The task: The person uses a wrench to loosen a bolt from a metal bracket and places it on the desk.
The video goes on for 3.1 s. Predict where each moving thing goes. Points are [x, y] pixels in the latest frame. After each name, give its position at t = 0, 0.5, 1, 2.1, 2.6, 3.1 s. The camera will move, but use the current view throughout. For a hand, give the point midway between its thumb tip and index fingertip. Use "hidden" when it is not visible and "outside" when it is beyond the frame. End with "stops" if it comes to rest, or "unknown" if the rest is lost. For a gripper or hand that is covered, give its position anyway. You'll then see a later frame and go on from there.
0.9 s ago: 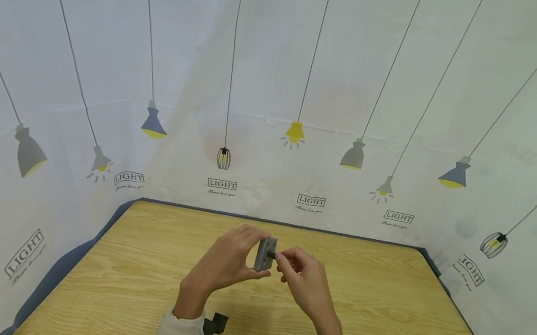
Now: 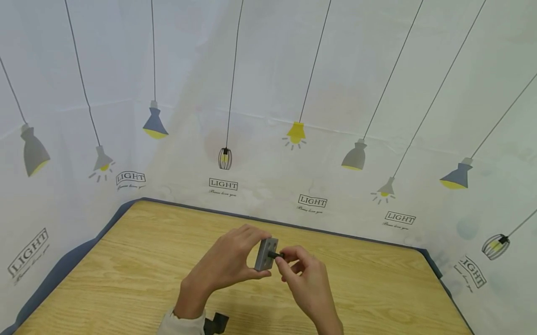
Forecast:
gray metal bracket with holes: [266, 254] [265, 254] [258, 248] [258, 257] [256, 270] hidden
black bolt: [276, 255] [276, 255] [279, 255] [282, 266] [280, 276] hidden
left hand: [272, 253] [271, 252] [265, 246] [263, 253] [261, 264] unknown
right hand: [278, 253] [277, 253] [281, 253] [279, 266] [278, 274] unknown

